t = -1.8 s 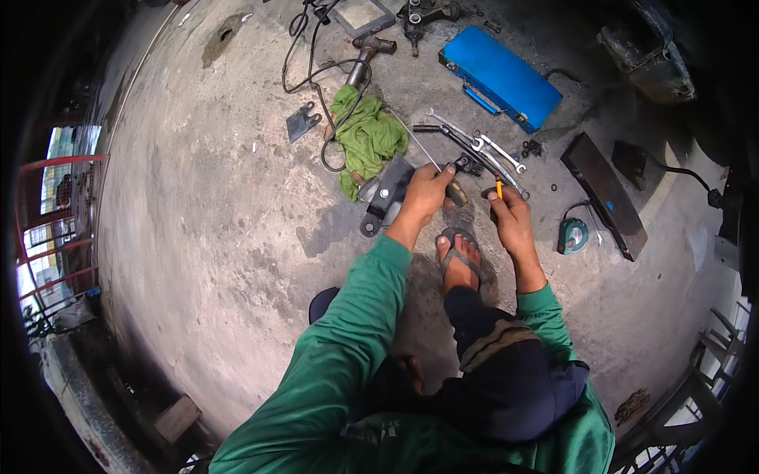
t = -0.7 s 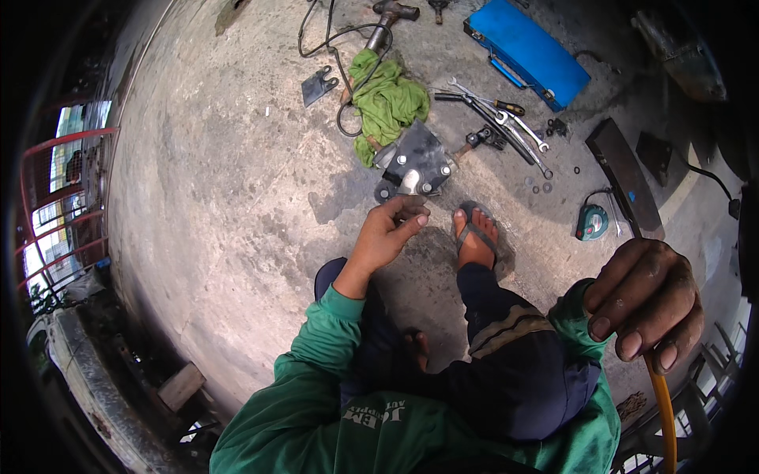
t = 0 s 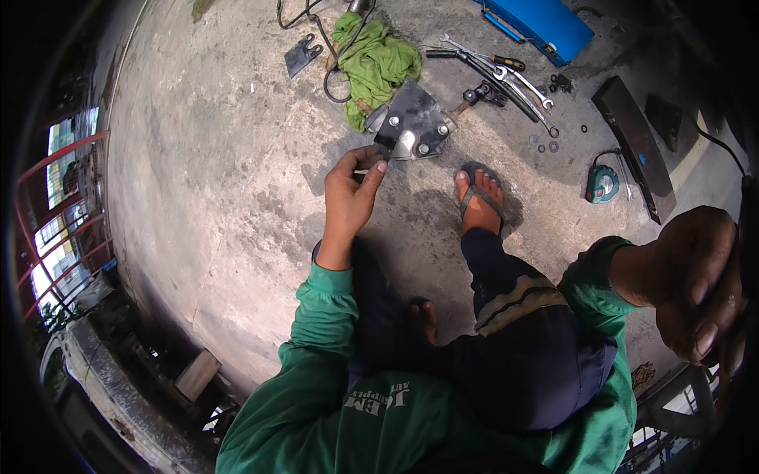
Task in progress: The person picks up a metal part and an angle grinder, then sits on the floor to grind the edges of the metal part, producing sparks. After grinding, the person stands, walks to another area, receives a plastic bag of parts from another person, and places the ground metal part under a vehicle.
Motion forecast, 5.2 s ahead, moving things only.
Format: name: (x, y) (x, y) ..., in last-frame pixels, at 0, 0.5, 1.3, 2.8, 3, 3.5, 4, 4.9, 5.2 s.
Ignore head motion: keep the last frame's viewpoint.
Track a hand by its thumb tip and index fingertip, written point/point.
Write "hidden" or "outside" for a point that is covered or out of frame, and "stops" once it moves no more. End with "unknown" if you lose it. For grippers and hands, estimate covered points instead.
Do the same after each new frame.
metal steering part with black bolted plate: (414, 122) (417, 116) (151, 127) (172, 79) (159, 95) (130, 211) (95, 226) (65, 117) (67, 101)
left hand: (382, 164)/(372, 150) (408, 153)/(388, 132) (170, 166)/(174, 156) (165, 119)/(175, 114) (154, 134)/(160, 129) (137, 243)/(140, 241) (92, 245)/(104, 245) (68, 125)/(68, 128) (67, 110)/(69, 112)

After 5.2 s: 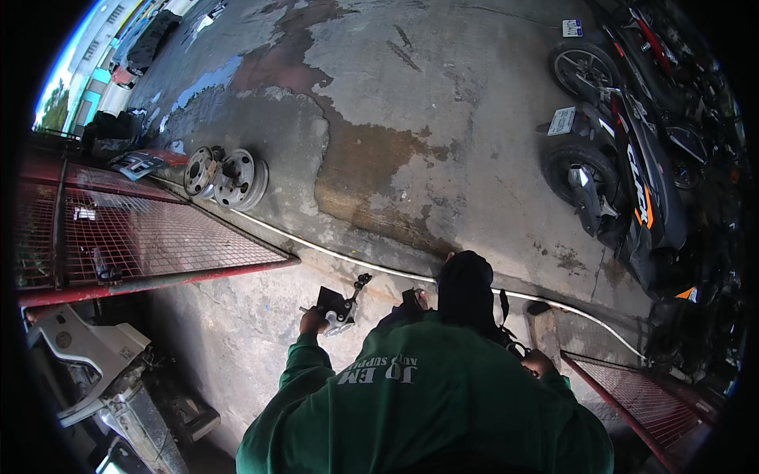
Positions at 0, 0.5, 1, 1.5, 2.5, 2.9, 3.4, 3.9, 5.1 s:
metal steering part with black bolted plate: (336, 306) (359, 152) (378, 34) outside outside outside outside outside outside
left hand: (323, 323)/(319, 313) (350, 156)/(345, 160) (375, 28)/(371, 33) outside outside outside outside outside outside
right hand: (515, 368)/(524, 362) (529, 137)/(537, 146) (521, 12)/(530, 18) outside/(535, 5) outside outside outside outside outside

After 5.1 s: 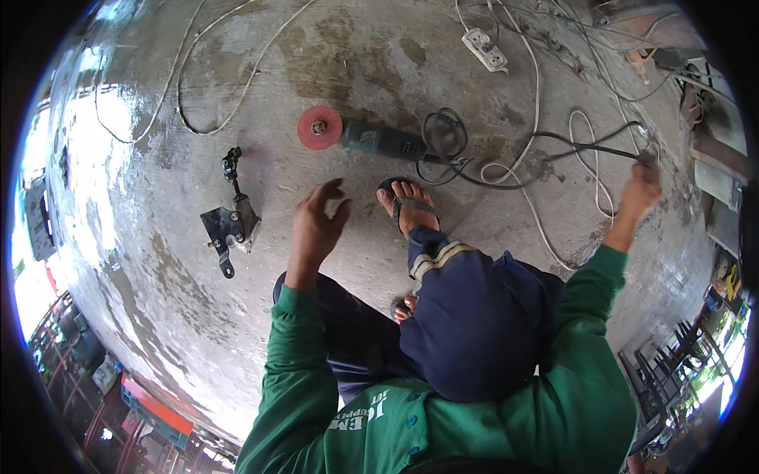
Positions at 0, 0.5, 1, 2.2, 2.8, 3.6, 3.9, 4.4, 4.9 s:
metal steering part with black bolted plate: (230, 223) (230, 223) (230, 223) (230, 223) (230, 223) (230, 223) (230, 223) (225, 227) (269, 239)
teal angle grinder with red disc: (368, 137) (368, 137) (353, 133) (350, 142) (353, 135) (293, 141) (250, 136) (286, 125) (274, 174)
left hand: (348, 204)/(340, 181) (391, 162)/(390, 135) (374, 136)/(383, 119) (378, 164)/(361, 158) (373, 122)/(363, 138) (382, 201)/(314, 148) (344, 195)/(275, 168) (229, 243)/(217, 253) (273, 259)/(260, 260)
right hand: (638, 161)/(641, 152) (627, 144)/(637, 145) (532, 86)/(546, 82) (497, 52)/(507, 55) (490, 59)/(498, 55) (307, 131)/(301, 126) (263, 106)/(276, 111) (284, 126)/(291, 108) (281, 179)/(278, 162)

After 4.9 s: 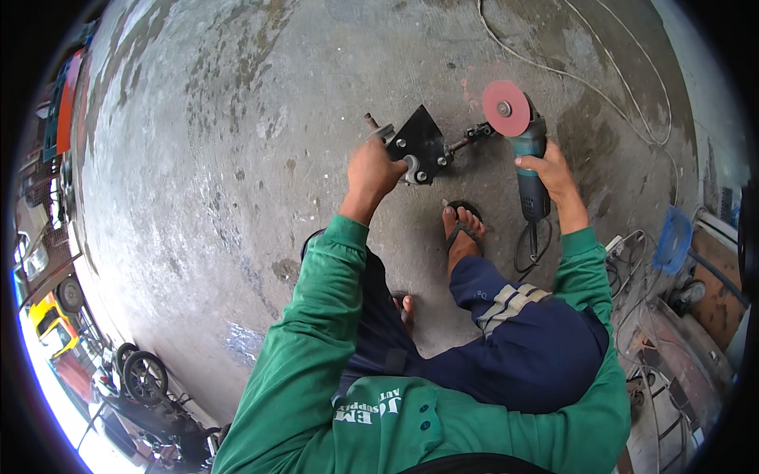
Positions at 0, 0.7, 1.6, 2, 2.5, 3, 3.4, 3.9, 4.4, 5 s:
teal angle grinder with red disc: (527, 152) (500, 157) (503, 157) (502, 156) (503, 155) (504, 154) (501, 150) (499, 147) (498, 144) (495, 140)
left hand: (403, 162)/(383, 142) (413, 165)/(386, 145) (406, 175)/(384, 167) stops
right hand: (521, 158)/(521, 143) (495, 178)/(506, 150) stops

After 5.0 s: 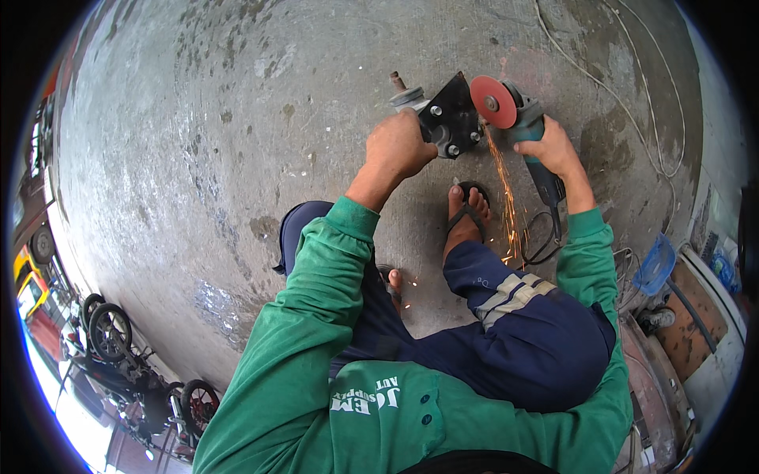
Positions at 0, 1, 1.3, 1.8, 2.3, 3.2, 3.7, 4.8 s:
teal angle grinder with red disc: (528, 132) (525, 120) (524, 116) (520, 109) (519, 102) (533, 138) stops
right hand: (520, 148)/(524, 121) (516, 135)/(520, 111) (514, 131)/(519, 107) (512, 124)/(515, 98) (509, 116)/(511, 91) (526, 154)/(531, 132) (527, 161)/(534, 138) (521, 159)/(526, 137)

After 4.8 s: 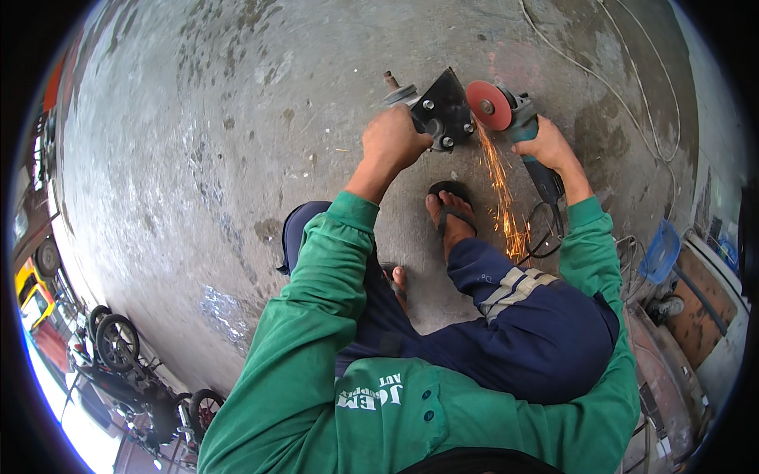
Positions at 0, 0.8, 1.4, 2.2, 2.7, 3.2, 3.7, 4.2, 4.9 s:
teal angle grinder with red disc: (524, 130) (526, 134) (526, 127) (528, 134) (524, 124) (523, 119) (525, 126) (528, 129) (522, 114)
right hand: (517, 150)/(520, 129) (520, 153)/(523, 129) (519, 146)/(522, 122) (522, 152)/(525, 127) (518, 143)/(519, 118) (515, 136)/(518, 113) (518, 145)/(522, 119) (521, 148)/(524, 122) (514, 131)/(516, 109)

